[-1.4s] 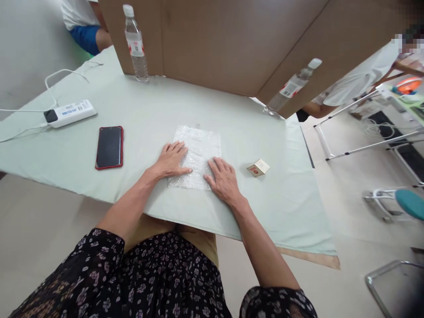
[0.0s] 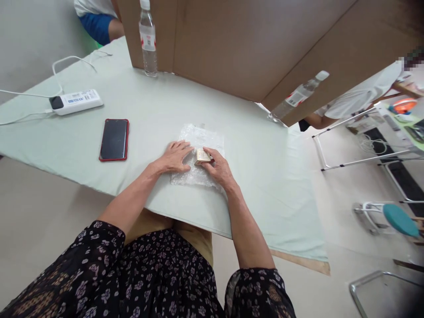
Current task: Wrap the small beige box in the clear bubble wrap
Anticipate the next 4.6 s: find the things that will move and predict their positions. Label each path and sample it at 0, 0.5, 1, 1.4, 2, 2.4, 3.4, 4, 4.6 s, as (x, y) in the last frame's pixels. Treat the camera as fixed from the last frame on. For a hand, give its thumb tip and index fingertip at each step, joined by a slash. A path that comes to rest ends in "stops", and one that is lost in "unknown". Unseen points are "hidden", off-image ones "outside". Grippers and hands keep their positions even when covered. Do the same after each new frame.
small beige box: (203, 156) (204, 156) (205, 157) (205, 157) (201, 162) (201, 164) (198, 165) stops
left hand: (188, 167)/(195, 150) (188, 167)/(194, 149) (187, 167)/(194, 150) (196, 157)/(199, 149) (198, 159)/(197, 160) (197, 159)/(195, 160) (199, 160)/(197, 161) (194, 158)/(193, 157) (183, 158)/(174, 149)
right hand: (202, 163)/(201, 149) (203, 163)/(201, 149) (203, 180)/(201, 162) (205, 167)/(201, 168) (204, 161)/(205, 162) (206, 165)/(209, 168) (199, 167)/(199, 168) (196, 169)/(197, 164) (198, 167)/(196, 160)

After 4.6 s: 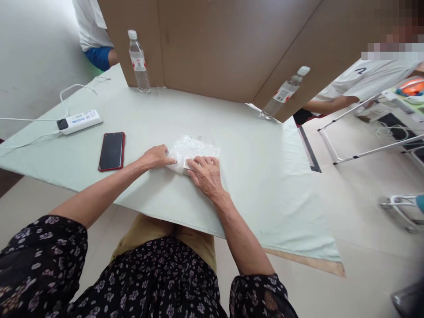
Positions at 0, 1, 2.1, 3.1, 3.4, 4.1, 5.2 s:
small beige box: (188, 165) (194, 168) (198, 168) (197, 166) (195, 167) stops
clear bubble wrap sheet: (192, 155) (200, 156) (203, 158) (198, 156) stops
left hand: (176, 163)/(168, 155) (187, 168)/(193, 168) (192, 169)/(197, 167) (194, 168)/(198, 168) (193, 168)/(193, 161) (193, 168)/(195, 167) (194, 169)/(195, 166)
right hand: (190, 170)/(188, 163) (192, 171)/(194, 170) (208, 167)/(218, 158) (199, 161)/(201, 153) (200, 169)/(196, 156) (209, 160)/(199, 152) (204, 157)/(200, 153)

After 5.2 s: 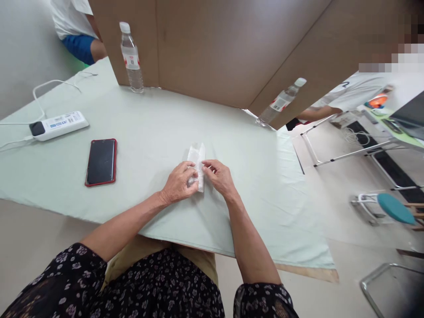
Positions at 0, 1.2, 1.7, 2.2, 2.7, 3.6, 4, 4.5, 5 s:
clear bubble wrap sheet: (197, 167) (196, 168) (198, 168) (196, 178) (192, 187) (195, 181) stops
left hand: (194, 181)/(196, 178) (195, 181)/(201, 174) (194, 182)/(200, 174) (196, 181)/(193, 163) (191, 186)/(193, 179) (194, 179)/(190, 180) (194, 188)/(196, 178) stops
right hand: (204, 167)/(200, 163) (200, 152)/(204, 155) (197, 150)/(199, 153) (196, 181)/(193, 181) (195, 190)/(189, 183) (192, 191)/(197, 170) (199, 183)/(197, 175) (200, 179)/(196, 179) (195, 183)/(196, 177)

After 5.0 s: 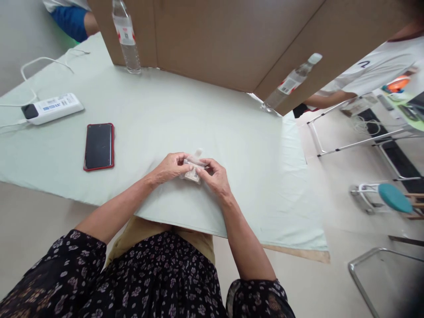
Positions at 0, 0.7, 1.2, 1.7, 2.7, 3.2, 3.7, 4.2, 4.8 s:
small beige box: (193, 172) (193, 170) (191, 171) (189, 168) stops
left hand: (193, 168)/(196, 162) (191, 165)/(194, 160) (191, 163)/(194, 163) (189, 160)/(190, 161) (185, 160)/(187, 159) (186, 160)/(187, 159) (180, 156)/(183, 153) (185, 162)/(187, 160) (180, 166)/(187, 152)
right hand: (195, 169)/(197, 163) (197, 156)/(196, 157) (195, 157)/(192, 160) (192, 162)/(186, 160) (184, 171)/(184, 165) (184, 171)/(183, 164) (185, 173)/(191, 150) (185, 173)/(186, 159) (193, 166)/(191, 158)

